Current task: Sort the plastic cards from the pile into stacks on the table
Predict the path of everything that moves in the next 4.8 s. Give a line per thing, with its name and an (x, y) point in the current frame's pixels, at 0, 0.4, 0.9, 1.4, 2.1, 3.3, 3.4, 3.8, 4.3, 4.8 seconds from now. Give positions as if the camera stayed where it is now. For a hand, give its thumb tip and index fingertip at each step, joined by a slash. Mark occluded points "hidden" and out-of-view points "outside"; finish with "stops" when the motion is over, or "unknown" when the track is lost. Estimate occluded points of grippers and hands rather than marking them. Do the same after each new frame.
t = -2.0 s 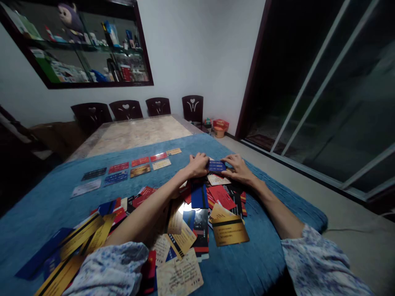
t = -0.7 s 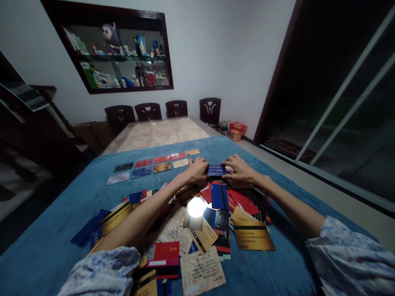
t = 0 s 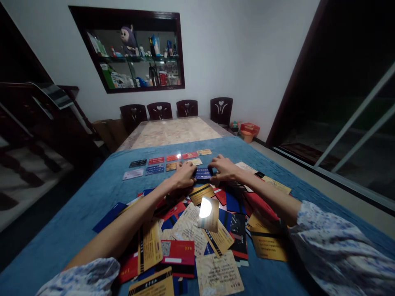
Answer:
blue card with white text: (203, 173) (190, 174) (172, 173) (158, 170) (155, 170) stops
left hand: (194, 180)/(197, 174) (181, 181)/(186, 173) (163, 181)/(169, 172) (150, 177)/(156, 170) (148, 178)/(152, 172) (146, 177)/(151, 172) (146, 177)/(150, 171) (147, 176)/(152, 169) (156, 173)/(163, 166) (187, 177)/(196, 169)
right hand: (210, 180)/(207, 170) (198, 181)/(196, 171) (180, 179)/(179, 170) (167, 175)/(166, 167) (163, 175)/(163, 168) (162, 173)/(161, 169) unknown

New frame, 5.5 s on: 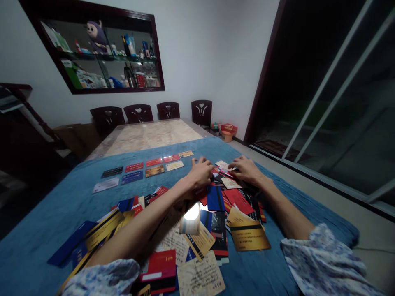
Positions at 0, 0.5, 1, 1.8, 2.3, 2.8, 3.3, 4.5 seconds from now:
left hand: (210, 177)/(214, 173) (221, 177)/(227, 178) (221, 178)/(227, 178) (221, 181)/(225, 182) (221, 181)/(224, 182) (217, 176)/(222, 179) (217, 171)/(220, 170) (213, 167)/(215, 163)
right hand: (230, 171)/(228, 170) (232, 177)/(231, 175) (231, 181)/(230, 178) (233, 183)/(228, 178) (234, 184)/(228, 178) (237, 180)/(229, 178) (235, 171)/(230, 172) (229, 171)/(223, 162)

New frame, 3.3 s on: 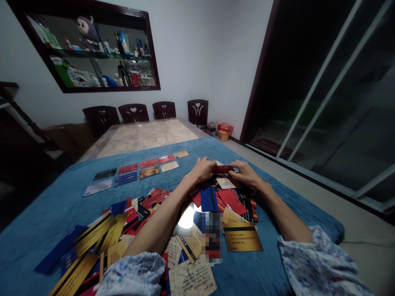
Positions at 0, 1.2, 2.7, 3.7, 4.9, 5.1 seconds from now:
red card: (223, 169) (216, 167) (203, 161) (187, 161) stops
left hand: (211, 171)/(215, 171) (208, 168)/(210, 164) (196, 166)/(197, 159) (183, 168)/(183, 164) (182, 168)/(181, 167) (183, 167)/(181, 167)
right hand: (229, 171)/(224, 172) (224, 172)/(218, 162) (209, 165)/(204, 157) (195, 164)/(191, 160) stops

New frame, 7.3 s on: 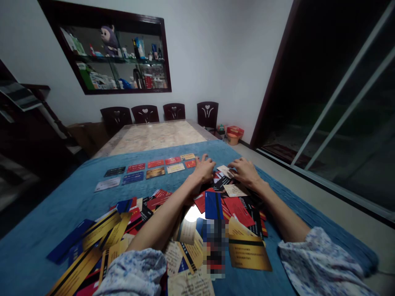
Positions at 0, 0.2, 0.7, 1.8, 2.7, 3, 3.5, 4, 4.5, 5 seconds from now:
left hand: (212, 173)/(216, 168) (217, 173)/(220, 169) (224, 174)/(228, 175) (218, 177)/(225, 176) (217, 173)/(222, 174) (216, 171)/(219, 174) (216, 169)/(220, 168) (216, 168)/(221, 168) (215, 168)/(221, 166) (215, 168)/(218, 162)
right hand: (230, 170)/(227, 169) (231, 171)/(230, 170) (229, 176)/(233, 178) (227, 176)/(228, 176) (229, 171)/(227, 172) (231, 169)/(227, 170) (234, 166)/(228, 164) stops

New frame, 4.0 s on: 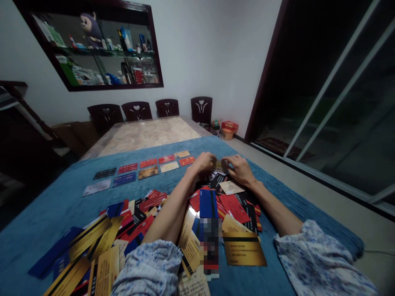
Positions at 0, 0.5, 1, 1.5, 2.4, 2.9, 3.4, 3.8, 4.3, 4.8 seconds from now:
cream card: (219, 165) (218, 166) (218, 165) (217, 166) (203, 167) (184, 165) (171, 166) stops
left hand: (210, 165)/(215, 165) (210, 166)/(215, 163) (209, 165)/(212, 159) (210, 167)/(211, 160) (195, 172)/(196, 168) (178, 173)/(177, 170) (166, 174)/(165, 171) (161, 174)/(163, 174) (163, 172)/(163, 173) (164, 170)/(165, 171)
right hand: (227, 165)/(221, 161) (224, 169)/(220, 161) (223, 170)/(220, 159) (222, 170)/(218, 160) (209, 174)/(206, 164) (194, 169)/(191, 164) (180, 167)/(178, 165) (176, 167)/(176, 167) stops

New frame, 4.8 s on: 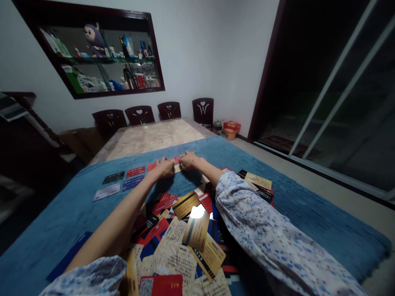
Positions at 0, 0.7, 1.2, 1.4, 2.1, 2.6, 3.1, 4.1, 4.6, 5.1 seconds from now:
black card: hidden hidden hidden hidden (224, 178) (224, 176) (224, 174) (220, 169) stops
left hand: (172, 172)/(173, 173) (183, 172)/(188, 168) (207, 177)/(211, 174) (220, 181)/(223, 179) (217, 180)/(224, 176) (225, 183)/(218, 183) (220, 180)/(216, 184) (208, 171)/(217, 164) (206, 171)/(212, 163) (207, 170)/(212, 162)
right hand: (183, 168)/(182, 167) (214, 163)/(211, 165) (231, 168)/(229, 170) (231, 172)/(229, 175) (228, 176)/(222, 174) (232, 180)/(220, 174) (227, 179)/(220, 175) (228, 169)/(224, 163) (228, 170)/(221, 164) (227, 172)/(222, 160)

